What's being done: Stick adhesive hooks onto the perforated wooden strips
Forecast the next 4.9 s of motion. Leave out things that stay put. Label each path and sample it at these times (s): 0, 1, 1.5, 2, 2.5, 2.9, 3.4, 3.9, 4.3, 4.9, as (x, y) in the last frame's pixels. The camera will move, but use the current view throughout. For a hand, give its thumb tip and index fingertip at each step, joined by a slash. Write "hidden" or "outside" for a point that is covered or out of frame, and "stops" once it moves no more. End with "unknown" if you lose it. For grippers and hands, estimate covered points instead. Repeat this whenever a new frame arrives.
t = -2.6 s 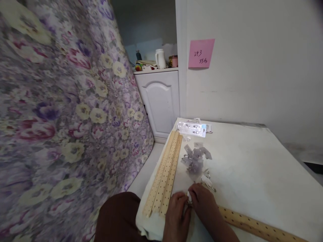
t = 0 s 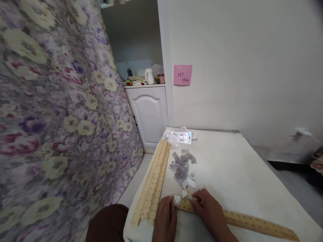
white adhesive hook: (191, 193) (193, 197) (195, 212) (200, 218) (197, 212) (195, 207) stops
left hand: (174, 209)/(176, 200) (171, 215)/(173, 204) (195, 217)/(195, 218) (198, 220)/(195, 220) (197, 217)/(194, 223) (195, 220)/(193, 225) (192, 227)/(195, 218) (191, 224)/(190, 206) (191, 225)/(191, 207) (191, 228)/(192, 210)
right hand: (196, 200)/(194, 200) (194, 195)/(197, 201) (196, 209)/(200, 215) (198, 207)/(199, 215) (201, 212)/(199, 213) (200, 204)/(196, 206) (198, 200)/(196, 204) (198, 200)/(194, 203) (199, 203)/(194, 205) (201, 210)/(194, 204)

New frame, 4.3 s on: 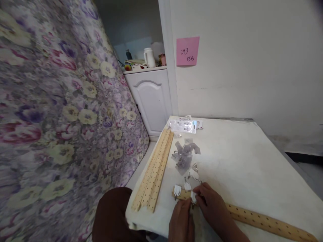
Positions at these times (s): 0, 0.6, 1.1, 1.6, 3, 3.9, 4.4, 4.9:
white adhesive hook: (194, 198) (195, 197) (195, 199) (196, 200) (196, 198) (197, 198) (197, 198) (184, 199)
left hand: (190, 216)/(191, 199) (190, 218)/(191, 201) (189, 214)/(189, 198) (190, 216)/(191, 198) (188, 215)/(192, 199) (188, 214)/(194, 197) (187, 214)/(196, 197) (186, 210)/(190, 198)
right hand: (199, 196)/(194, 196) (201, 203)/(194, 195) (201, 202)/(195, 195) (201, 201)/(193, 195) (201, 200)/(192, 194) (200, 199)/(192, 194) (200, 199)/(192, 195) (215, 208)/(209, 197)

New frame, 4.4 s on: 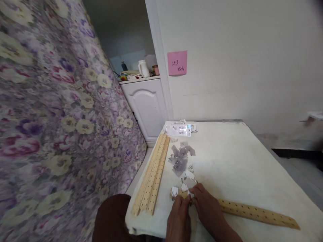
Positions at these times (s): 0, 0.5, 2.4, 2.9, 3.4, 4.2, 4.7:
perforated wooden strip: (229, 208) (230, 209) (215, 204) stops
white adhesive hook: (191, 195) (180, 196) stops
white adhesive hook: (184, 188) (184, 188) (185, 181) (187, 180) (197, 187) (199, 211) (201, 207)
right hand: (196, 198)/(189, 195) (210, 205)/(204, 196) (187, 188)/(186, 184) (188, 187)/(188, 186) (199, 190)/(199, 193) (207, 213)/(203, 209) (205, 202)/(202, 203)

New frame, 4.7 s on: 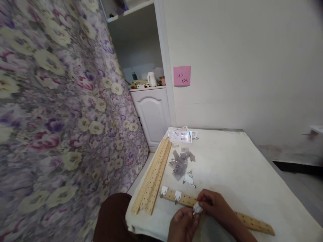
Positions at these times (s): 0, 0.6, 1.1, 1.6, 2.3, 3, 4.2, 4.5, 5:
white adhesive hook: (197, 208) (194, 203) (195, 202) stops
left hand: (193, 211)/(190, 214) (195, 221)/(192, 212) (193, 219)/(196, 215) (193, 212)/(196, 214) (193, 212)/(196, 213) (191, 215)/(194, 206) (188, 215)/(195, 200) (189, 213)/(196, 202) (188, 211)/(196, 200)
right hand: (201, 203)/(199, 204) (196, 196)/(193, 200) (203, 208)/(196, 199) (200, 205)/(195, 200) (200, 204)/(195, 200) (200, 205)/(196, 200) (201, 205)/(197, 201) (200, 205)/(196, 200) (202, 205)/(196, 195)

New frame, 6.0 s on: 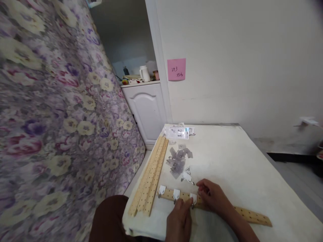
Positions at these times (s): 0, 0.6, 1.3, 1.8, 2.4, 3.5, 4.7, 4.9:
white adhesive hook: (188, 178) (197, 177) (212, 204) (218, 211) (211, 200) stops
left hand: (187, 211)/(193, 199) (188, 213)/(192, 206) (212, 205)/(217, 215) (219, 211)/(221, 224) (214, 228)/(216, 230) (213, 214)/(215, 212) stops
right hand: (201, 192)/(197, 187) (202, 186)/(202, 189) (221, 219)/(221, 220) (219, 205)/(218, 206) (212, 195)/(211, 197) (214, 196)/(212, 198) (215, 197)/(213, 199) (216, 199)/(213, 199)

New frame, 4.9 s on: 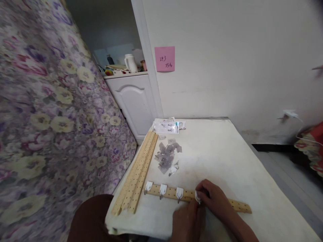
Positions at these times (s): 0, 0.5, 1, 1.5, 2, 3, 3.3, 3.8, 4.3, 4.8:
white adhesive hook: (174, 169) (174, 169) (174, 169) (174, 169) (174, 169) (173, 169) (173, 168) (189, 176) (210, 189) (216, 195)
left hand: (198, 208)/(200, 206) (197, 209)/(200, 208) (194, 213)/(199, 203) (195, 212)/(201, 200) (195, 212)/(201, 203) (168, 174)/(170, 175) (169, 173)/(172, 175) (184, 176)/(186, 182) (207, 192)/(212, 194) (207, 215)/(210, 219)
right hand: (201, 194)/(199, 194) (201, 195)/(198, 194) (200, 194)/(199, 193) (201, 193)/(199, 193) (203, 196)/(198, 192) (217, 182)/(214, 182) (228, 179)/(225, 177) (230, 180)/(225, 178) (218, 184)/(212, 188) (221, 190)/(214, 188)

